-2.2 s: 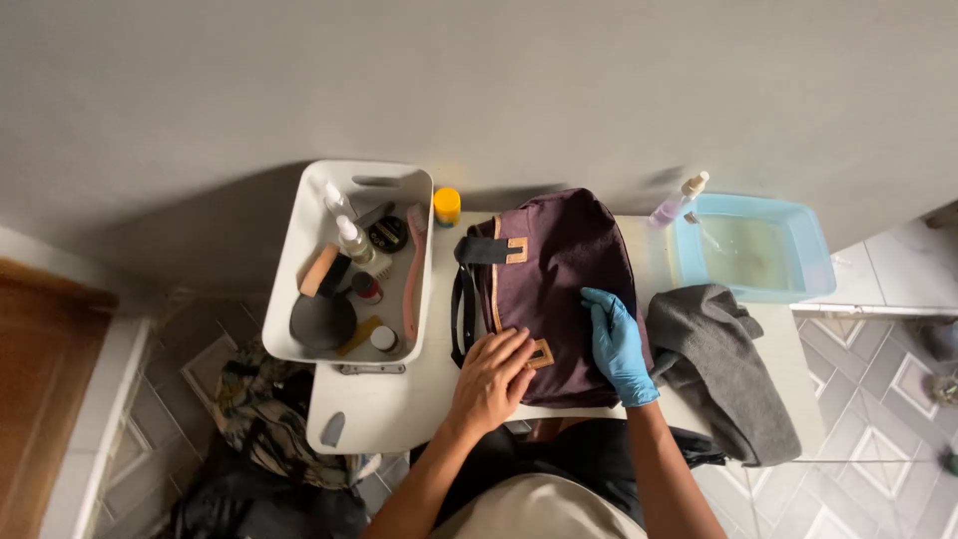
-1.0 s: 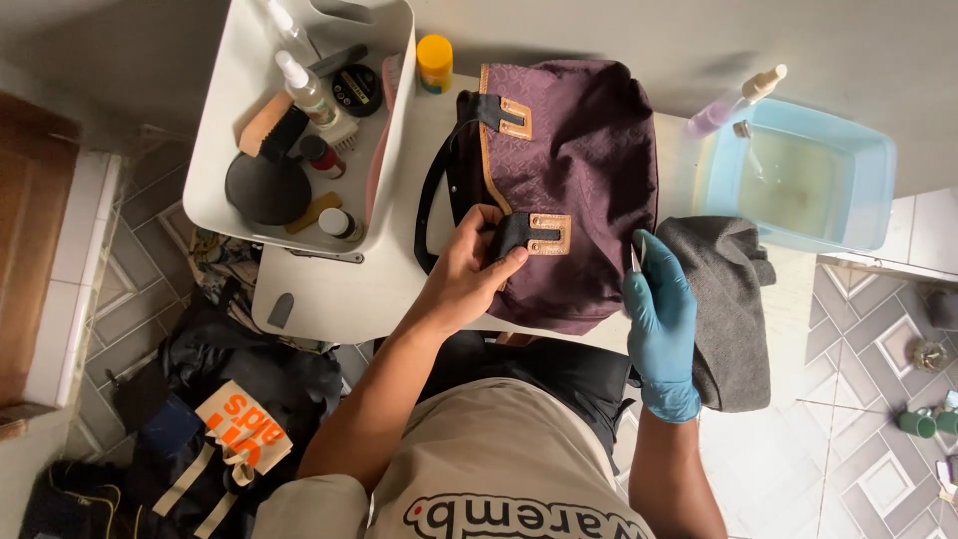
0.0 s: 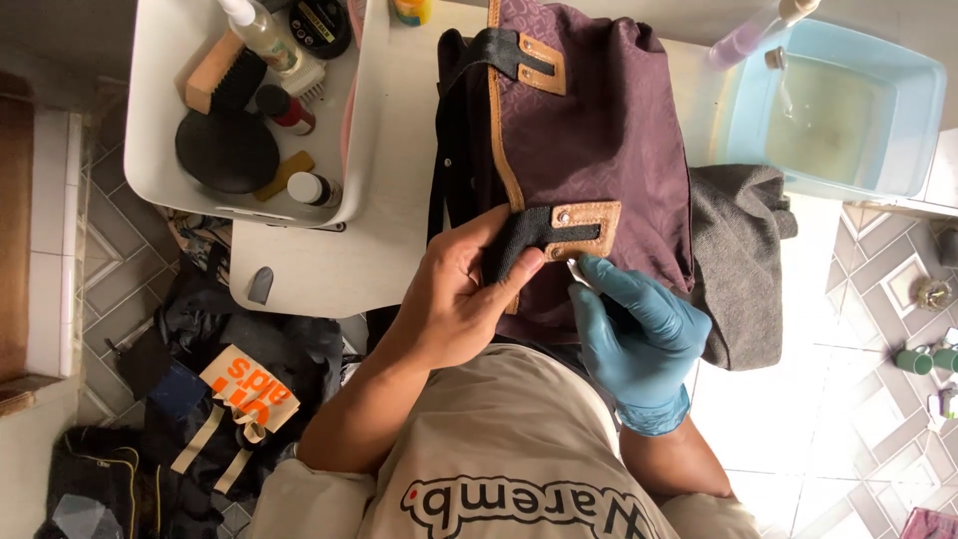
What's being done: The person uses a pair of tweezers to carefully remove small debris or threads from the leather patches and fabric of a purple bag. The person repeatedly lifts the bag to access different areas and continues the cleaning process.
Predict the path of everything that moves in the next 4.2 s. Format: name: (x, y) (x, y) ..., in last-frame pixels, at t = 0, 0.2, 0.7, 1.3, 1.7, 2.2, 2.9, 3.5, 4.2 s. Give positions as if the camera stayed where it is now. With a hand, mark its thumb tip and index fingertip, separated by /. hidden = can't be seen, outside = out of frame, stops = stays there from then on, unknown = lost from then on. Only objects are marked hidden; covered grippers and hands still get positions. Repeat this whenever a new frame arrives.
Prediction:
left hand: (527, 258)/(540, 240) (540, 261)/(552, 244) (551, 266)/(562, 244) (554, 262)/(559, 269) (554, 262)/(560, 267) (553, 263)/(560, 253) (550, 262)/(558, 254) (550, 259)/(554, 260) (555, 252)/(560, 260)
right hand: (562, 288)/(577, 263) (570, 289)/(581, 269) (581, 292)/(587, 277) (576, 288)/(585, 276) (577, 286)/(582, 275) (577, 284)/(582, 271) (573, 279)/(579, 271) (574, 277)/(577, 269) (575, 267)/(580, 263)

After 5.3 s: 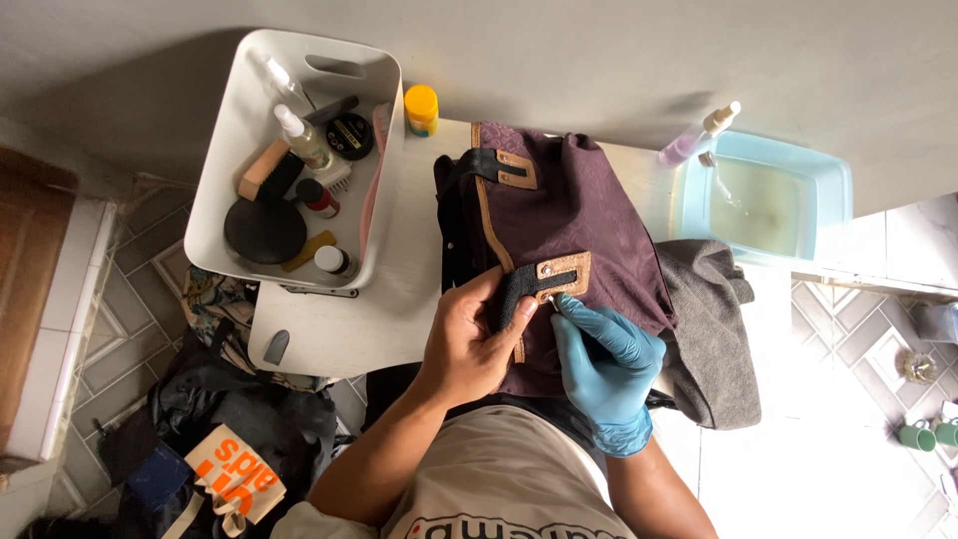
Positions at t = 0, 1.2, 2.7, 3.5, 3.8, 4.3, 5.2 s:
purple bag with black straps and tan leather patches: (560, 247) (562, 245) (549, 270) (565, 232) (556, 225) (554, 234) (561, 229)
black-handled metal tweezers (thread snips): (569, 317) (571, 316) (565, 285) (515, 213) (517, 207) (567, 230) (582, 258)
left hand: (537, 297)/(545, 290) (535, 300)/(542, 298) (509, 338)/(512, 323) (512, 285)/(507, 283) (502, 289)/(497, 292) (505, 282)/(498, 297) (519, 186)/(515, 128)
right hand: (551, 314)/(554, 311) (558, 314)/(562, 310) (555, 290)/(563, 260) (512, 212)/(503, 185) (513, 209)/(503, 186) (554, 232)/(542, 211) (578, 255)/(571, 235)

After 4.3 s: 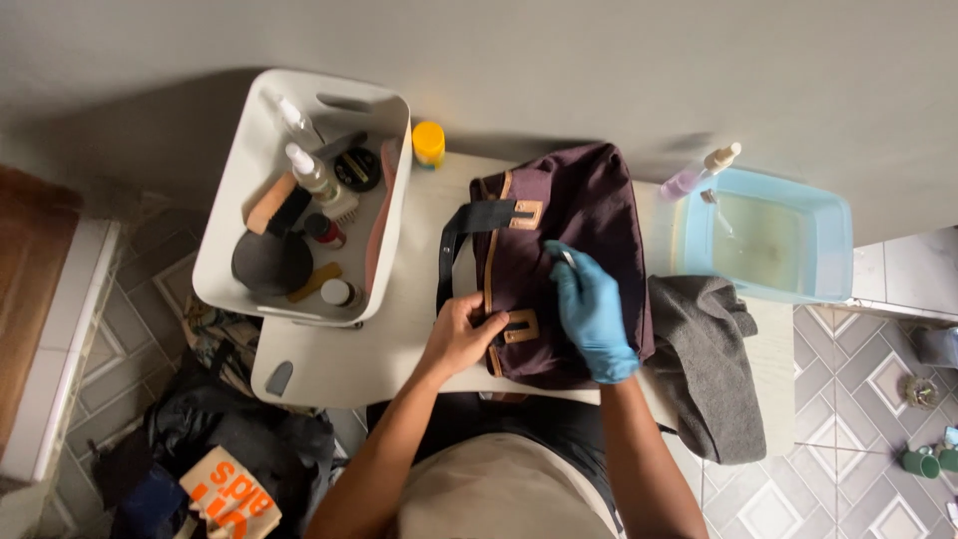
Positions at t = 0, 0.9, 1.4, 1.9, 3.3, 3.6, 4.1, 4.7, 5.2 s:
purple bag with black straps and tan leather patches: (557, 266) (564, 261) (564, 267) (564, 267) (607, 326) (767, 426) (683, 303) (612, 296) (571, 326)
black-handled metal tweezers (thread snips): (570, 264) (585, 290) (596, 279) (581, 286) hidden (843, 445) (801, 444) (884, 339) (727, 360)
left hand: (508, 313)/(501, 327) (522, 217)/(520, 163) (570, 324)/(552, 268) (543, 207)/(526, 155) (592, 293)/(564, 257) (707, 405)/(570, 365) (694, 442)/(545, 334) (517, 287)/(456, 256) (481, 416)/(488, 391)
right hand: (557, 265)/(546, 245) (581, 287)/(574, 268) (585, 282)/(596, 252) (576, 287)/(584, 255) (745, 365)/(795, 332) (796, 439)/(865, 377) (719, 391)/(759, 395) (781, 303)/(786, 288) (689, 361)/(687, 334)

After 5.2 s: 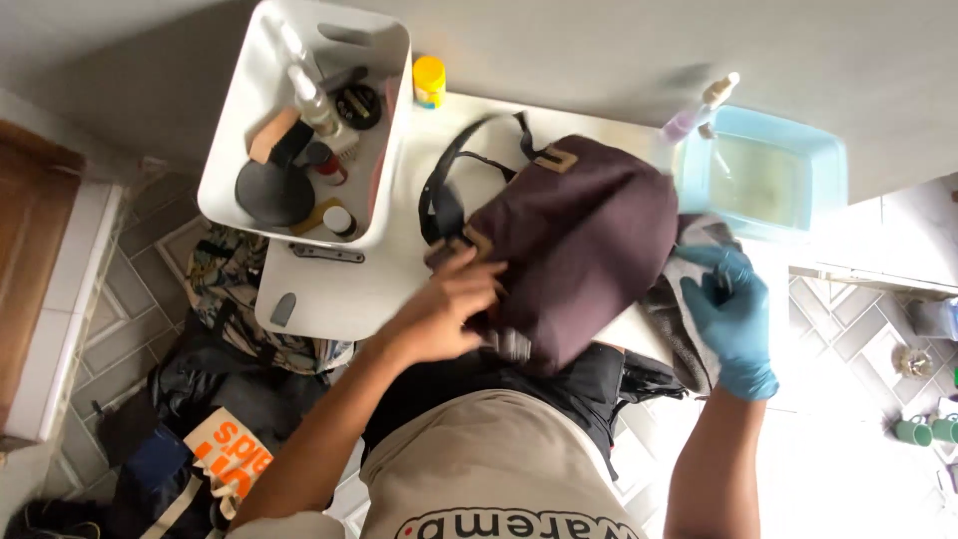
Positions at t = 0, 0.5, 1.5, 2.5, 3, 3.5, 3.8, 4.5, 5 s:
purple bag with black straps and tan leather patches: (569, 247) (563, 261) (542, 216) (542, 222) (550, 241) (575, 237) (562, 228) (554, 223) (553, 229)
black-handled metal tweezers (thread snips): (721, 280) (658, 272) (623, 228) (610, 229) (607, 235) (596, 239) (605, 230) (601, 231) (597, 231)
left hand: (482, 337)/(489, 308) (474, 278)/(478, 247) (452, 253)/(428, 234) (468, 237)/(453, 231) (466, 243)/(458, 242) (519, 241)/(492, 257) (509, 216)/(480, 239) (500, 236)/(475, 247) (499, 237)/(475, 248)
right hand: (685, 285)/(683, 257) (629, 266)/(636, 245) (611, 215)/(609, 200) (602, 215)/(597, 199) (599, 230)/(596, 211) (585, 233)/(586, 213) (595, 226)/(598, 204) (591, 227)/(592, 203) (589, 230)/(590, 205)

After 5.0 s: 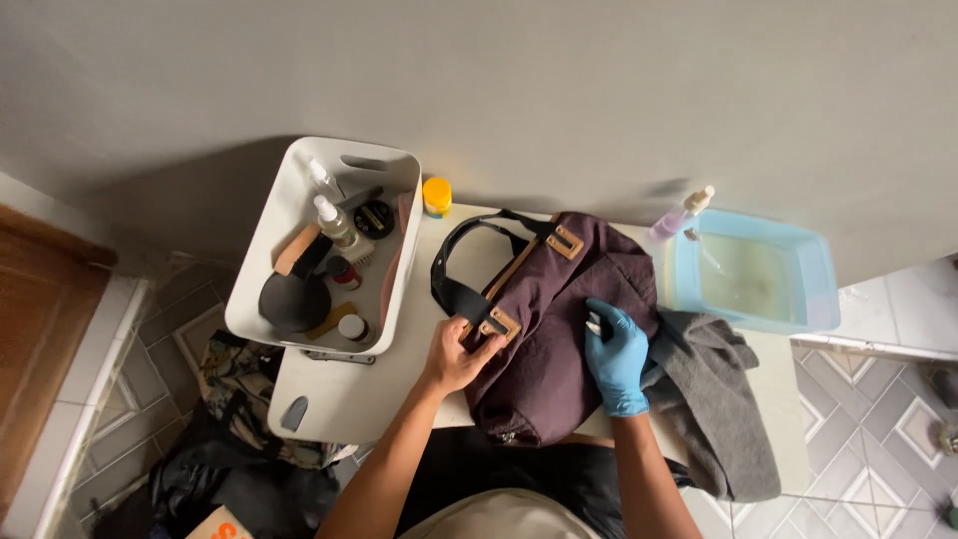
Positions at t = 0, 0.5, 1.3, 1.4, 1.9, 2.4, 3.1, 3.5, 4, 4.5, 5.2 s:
black-handled metal tweezers (thread snips): (597, 325) (597, 323) (598, 320) (598, 319) (598, 321) (606, 323) (604, 320) (600, 321) (614, 318) stops
left hand: (502, 335)/(480, 344) (508, 334)/(485, 342) (507, 341)/(488, 337) (503, 345)/(483, 341) (509, 344)/(493, 334) (514, 343)/(504, 323) (517, 338)/(508, 327) (515, 340)/(502, 323) (513, 340)/(496, 332) (514, 339)/(493, 337) (510, 337)/(483, 351)
right hand: (590, 323)/(588, 300) (589, 324)/(586, 300) (587, 320)/(587, 300) (587, 320)/(588, 298) (587, 321)/(588, 298) (603, 328)/(608, 299) (601, 327)/(606, 301) (594, 326)/(598, 318) (626, 315)/(623, 315) (609, 321)/(615, 307) (618, 316)/(608, 312)

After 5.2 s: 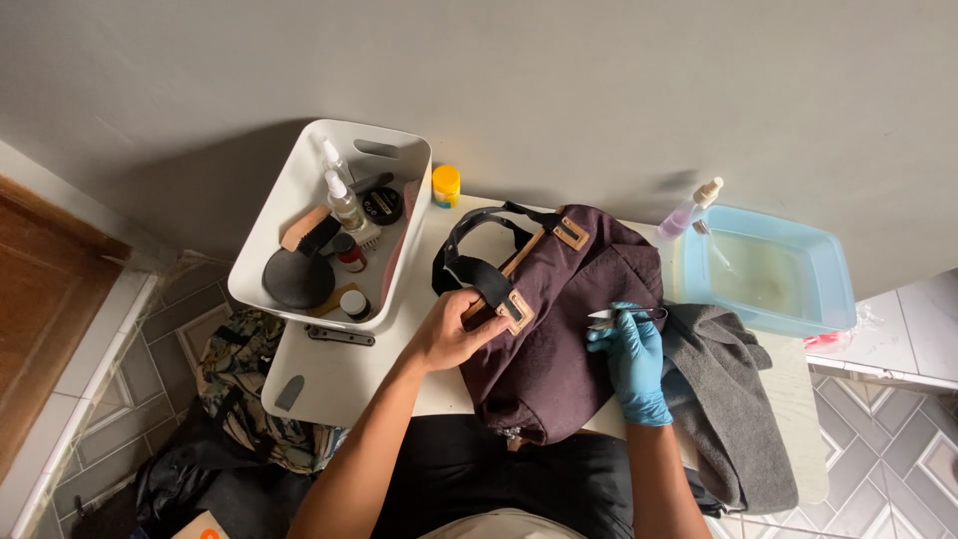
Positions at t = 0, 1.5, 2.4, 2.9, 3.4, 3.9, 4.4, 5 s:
purple bag with black straps and tan leather patches: (557, 322) (552, 226) (561, 206) (536, 243) (536, 246) (561, 218) (547, 223) (545, 227)
black-handled metal tweezers (thread snips): (623, 316) (661, 173) (728, 185) (755, 171) (763, 176) (779, 162) (674, 168) (618, 192)
left hand: (511, 318)/(483, 332) (533, 176)/(504, 216) (528, 170)/(480, 202) (375, 224)/(383, 227) (379, 220)/(374, 232) (525, 156)/(492, 196) (516, 162)/(473, 187) (519, 170)/(487, 207)
right hand: (624, 312)/(613, 308) (621, 185)/(625, 174) (696, 167)/(696, 159) (727, 160)/(739, 118) (734, 166)/(746, 124) (754, 149)/(752, 129) (627, 172)/(635, 160) (578, 195)/(581, 178)

